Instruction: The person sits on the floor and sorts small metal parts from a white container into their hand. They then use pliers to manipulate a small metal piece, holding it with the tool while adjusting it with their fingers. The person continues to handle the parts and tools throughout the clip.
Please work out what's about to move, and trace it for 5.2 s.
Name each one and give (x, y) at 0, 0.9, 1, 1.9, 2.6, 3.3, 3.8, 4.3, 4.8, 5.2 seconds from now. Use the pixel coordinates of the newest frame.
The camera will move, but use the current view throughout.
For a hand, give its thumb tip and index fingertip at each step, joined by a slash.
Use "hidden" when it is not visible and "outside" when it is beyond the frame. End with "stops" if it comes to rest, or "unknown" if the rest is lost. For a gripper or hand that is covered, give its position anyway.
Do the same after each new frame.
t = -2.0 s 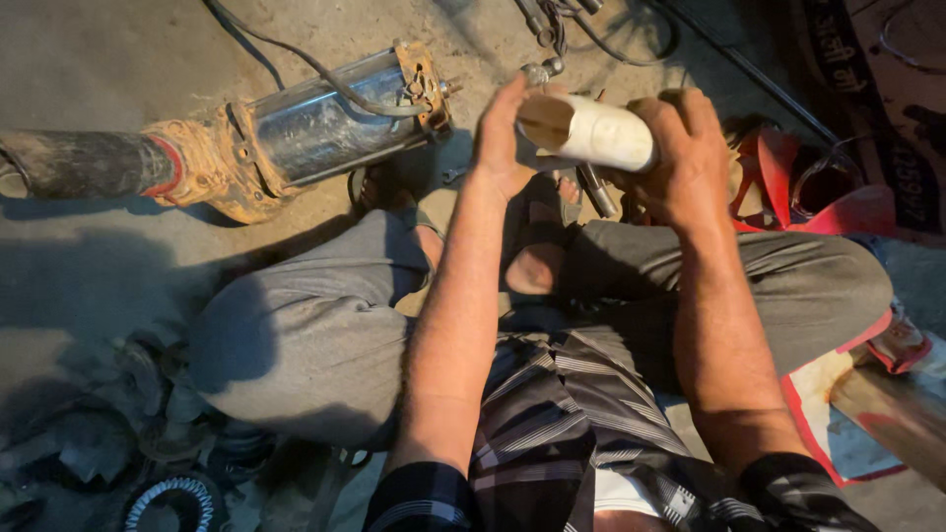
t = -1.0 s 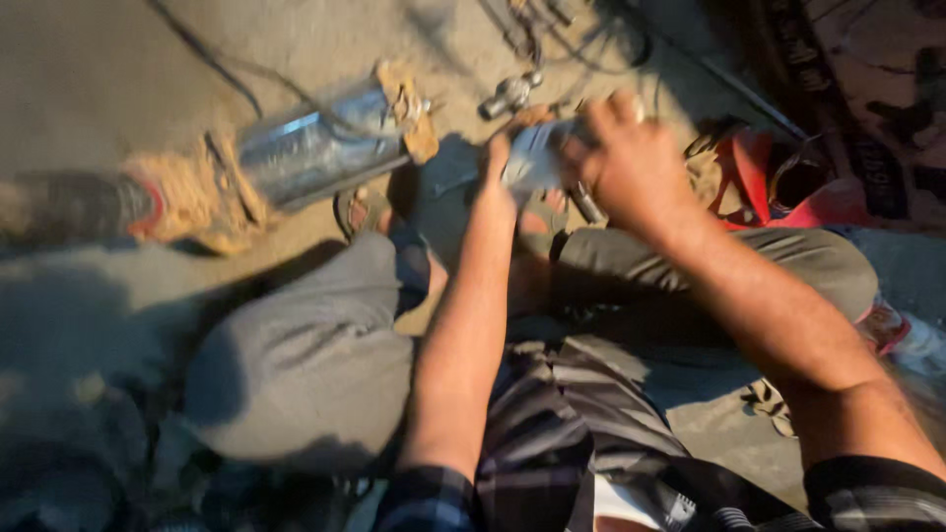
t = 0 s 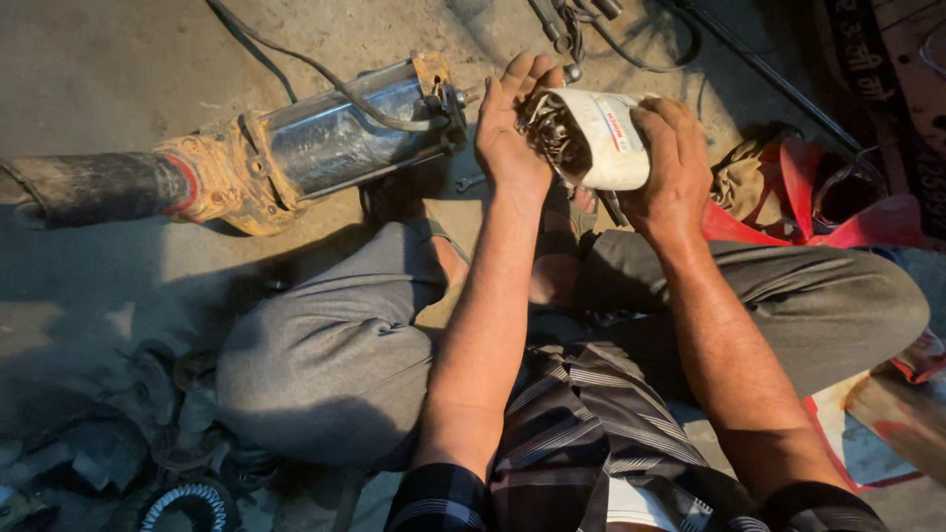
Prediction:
white plastic Bosch container: (594, 139) (622, 131) (624, 136) (634, 128) (607, 143) (597, 166) (609, 162) (615, 168) stops
handful of small metal parts: (548, 130) hidden hidden (556, 116) (546, 121) (559, 129) (566, 124) (584, 128) (601, 120) (608, 129)
left hand: (490, 86)/(525, 63) (543, 90)/(566, 80) (559, 97)/(586, 88) (506, 84)/(544, 47) (475, 90)/(520, 50) (454, 101)/(547, 57) (436, 95)/(524, 50) (466, 118)/(573, 61) (442, 109)/(557, 55) (489, 87)/(565, 47)
right hand: (613, 160)/(640, 115) (648, 153)/(635, 119) (641, 175)/(614, 141) (666, 154)/(678, 114) (599, 178)/(634, 141) (582, 188)/(609, 147) (592, 186)/(621, 149) (593, 200)/(620, 152) (594, 200)/(626, 154) (594, 196)/(628, 156)

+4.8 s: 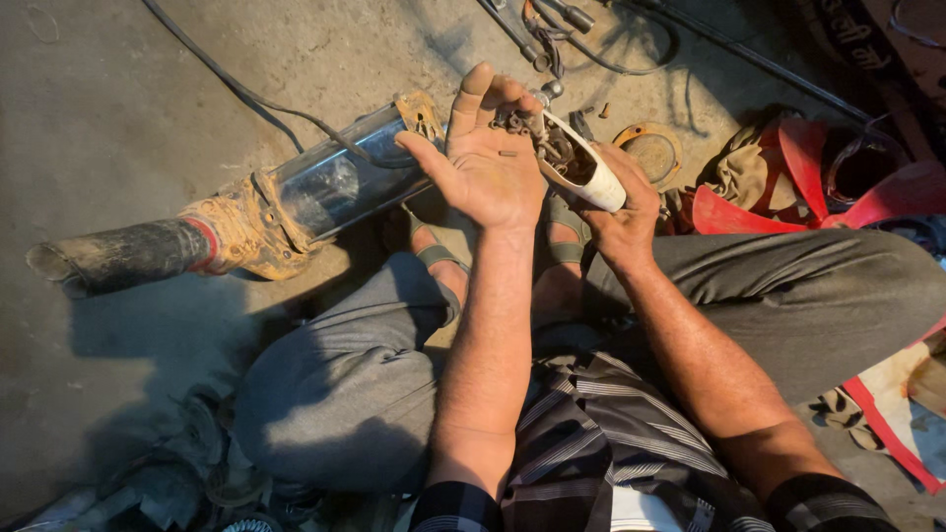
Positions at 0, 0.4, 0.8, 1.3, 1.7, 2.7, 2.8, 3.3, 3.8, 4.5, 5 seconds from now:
white plastic Bosch container: (585, 166) (586, 166) (584, 165) (581, 174) (581, 178) (623, 63) (624, 71) (671, 93) (683, 92) (683, 92) (663, 91)
handful of small metal parts: (532, 132) (540, 138) (558, 151) (561, 165) (558, 170) (606, 36) (600, 51) (673, 87) stops
small dark screw: (507, 154) (507, 154) hidden hidden hidden (531, 151) (529, 159) (538, 159) (543, 151) hidden hidden
left hand: (400, 146)/(489, 80) (435, 120)/(494, 72) (422, 121)/(485, 114) (456, 123)/(541, 134) (428, 113)/(520, 130) (517, 142)/(532, 108) (521, 142)/(535, 107) (534, 139)/(552, 107) (538, 118)/(555, 95) (523, 123)/(525, 125) (456, 117)/(454, 105)
right hand: (574, 201)/(593, 153) (572, 198)/(595, 154) (571, 204)/(593, 155) (576, 213)/(582, 158) (571, 213)/(574, 161) (628, 101)/(635, 78) (633, 100)/(639, 61) (688, 112)/(703, 88) (607, 131)/(597, 134) (713, 72)/(682, 97) (706, 62)/(714, 52)

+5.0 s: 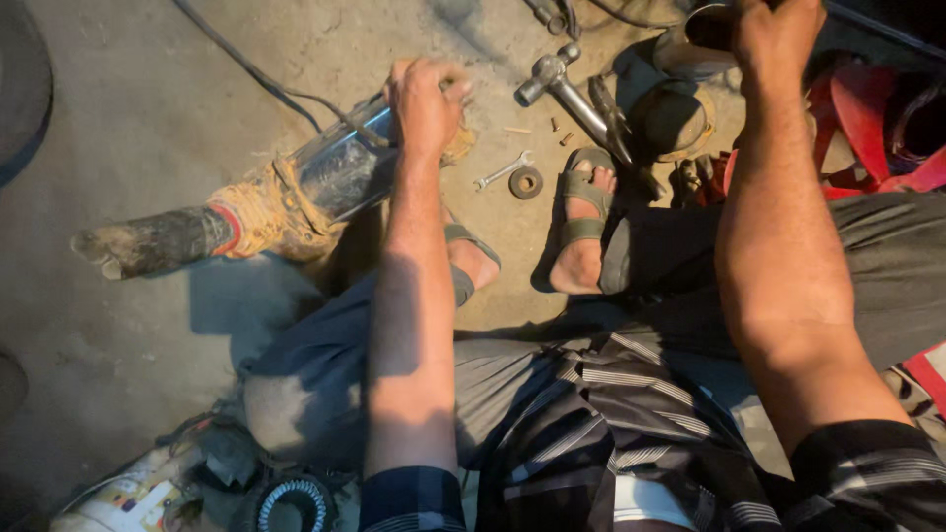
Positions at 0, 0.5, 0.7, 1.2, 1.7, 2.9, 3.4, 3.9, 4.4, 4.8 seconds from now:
white plastic Bosch container: (701, 41) (688, 49) (701, 45) (705, 50) (705, 50) (705, 50) (705, 50) (705, 50) (710, 54) (647, 58)
handful of small metal parts: (712, 40) (712, 40) (712, 40) (712, 40) (712, 40) (712, 40) (712, 40) (712, 40) (713, 48) (677, 70)
left hand: (462, 90)/(459, 78) (446, 90)/(456, 89) (441, 81)/(455, 76) (439, 88)/(449, 74) (444, 85)/(450, 78) (446, 99)/(450, 73) (445, 95)/(447, 70) (455, 96)/(463, 67) (548, 102)/(545, 78) (583, 106)/(575, 70)
right hand: (755, 1)/outside (729, 21)/(744, 18) (714, 32)/(726, 25) (639, 73)/(644, 59) (607, 99)/(609, 83) (589, 140)/(602, 112) (595, 145)/(615, 126) (616, 119)/(637, 112) (710, 92)/(740, 48) (682, 80)/(712, 44)

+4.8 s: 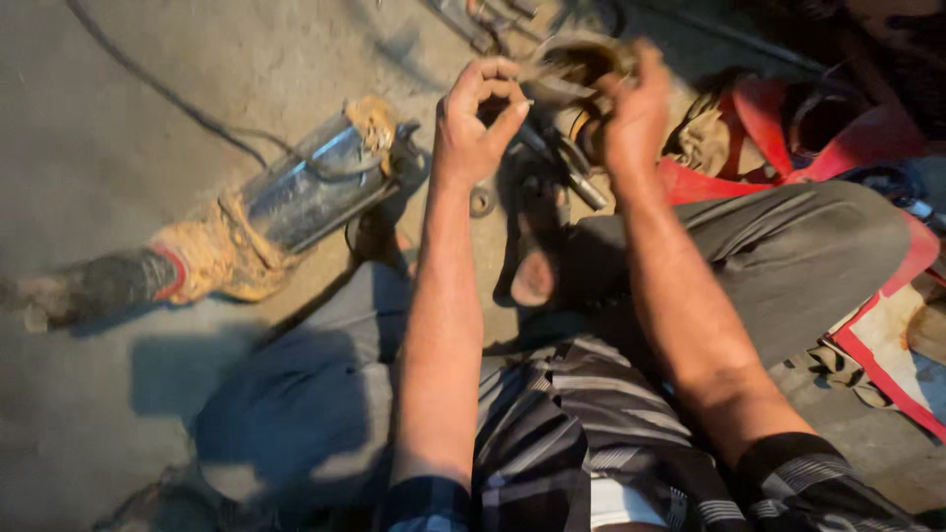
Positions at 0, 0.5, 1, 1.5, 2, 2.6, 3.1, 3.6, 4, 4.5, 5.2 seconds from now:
white plastic Bosch container: (576, 71) (539, 112) (520, 115) (585, 122) (551, 154) (562, 136) (534, 155) (525, 172) (519, 171) stops
handful of small metal parts: (602, 78) (537, 109) (508, 114) hidden hidden (493, 130) (486, 151) (493, 163) stops
left hand: (522, 108)/(510, 76) (522, 137)/(493, 60) (447, 125)/(494, 87) (476, 96)/(508, 86) (501, 119)/(536, 95) (464, 112)/(480, 84) (451, 135)/(469, 115) (459, 137)/(481, 125) (448, 141)/(473, 123) (447, 141)/(473, 121) (451, 138)/(479, 117)
right hand: (608, 85)/(629, 53) (556, 158)/(562, 139) (543, 176)/(599, 75) (612, 161)/(622, 86) (575, 209)/(525, 176) (591, 160)/(582, 135) (560, 175)/(544, 131) (539, 218)/(541, 144) (522, 222)/(533, 142) (506, 206)/(510, 154) (501, 211)/(509, 143)

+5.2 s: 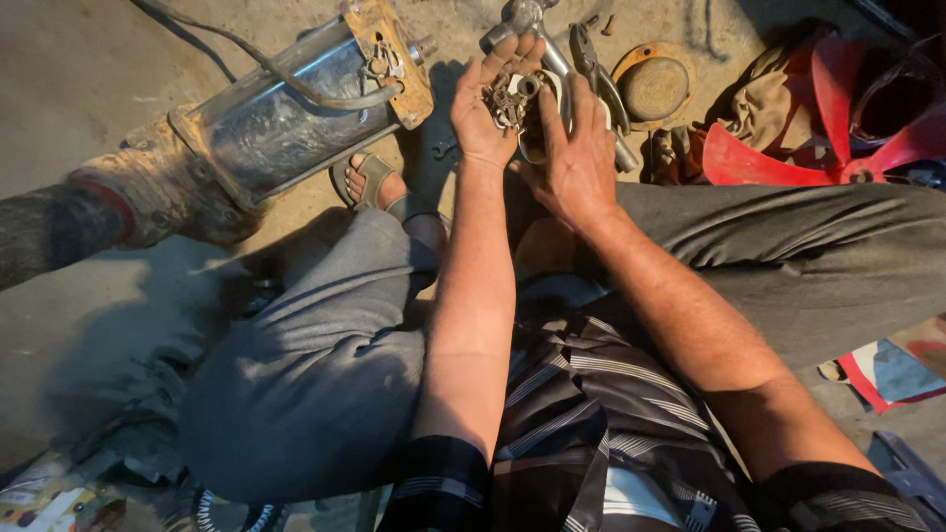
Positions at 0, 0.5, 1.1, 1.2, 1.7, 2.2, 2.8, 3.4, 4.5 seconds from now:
right hand: (521, 170)/(548, 88) (519, 178)/(543, 89) (522, 169)/(544, 127) (520, 168)/(541, 108) (510, 164)/(551, 102) (512, 165)/(540, 136) (520, 165)/(555, 119) (520, 164)/(556, 114) (523, 163)/(556, 127)

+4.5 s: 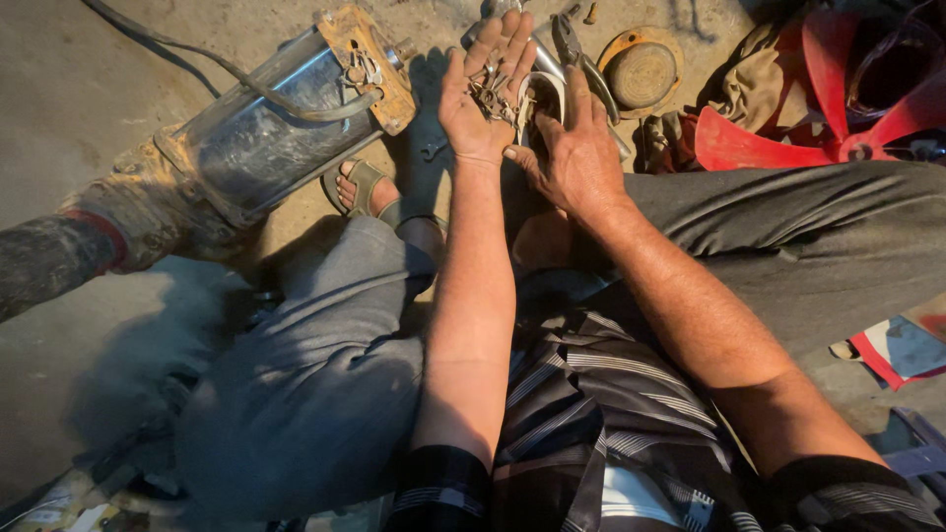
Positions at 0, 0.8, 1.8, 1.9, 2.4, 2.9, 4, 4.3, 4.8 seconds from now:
white plastic Bosch container: (544, 109) (550, 113) (554, 110) (555, 112) (555, 112) (556, 114) (563, 104) (571, 97) (628, 96)
handful of small metal parts: (492, 93) (510, 90) (515, 91) (514, 92) (507, 93) (537, 101) (557, 104) (563, 94) (613, 89)
left hand: (450, 55)/(494, 26) (472, 43)/(524, 35) (462, 46)/(538, 40) (463, 46)/(535, 39) (457, 49)/(527, 41) (492, 59)/(571, 62) (547, 124)/(545, 73) (547, 105)/(558, 59) (596, 101)/(617, 55)
right hand: (508, 155)/(540, 115) (517, 174)/(557, 109) (558, 174)/(563, 134) (558, 174)/(563, 135) (554, 174)/(562, 134) (569, 172)/(563, 134) (565, 161)/(567, 115) (606, 92)/(613, 79) (717, 75)/(622, 53)

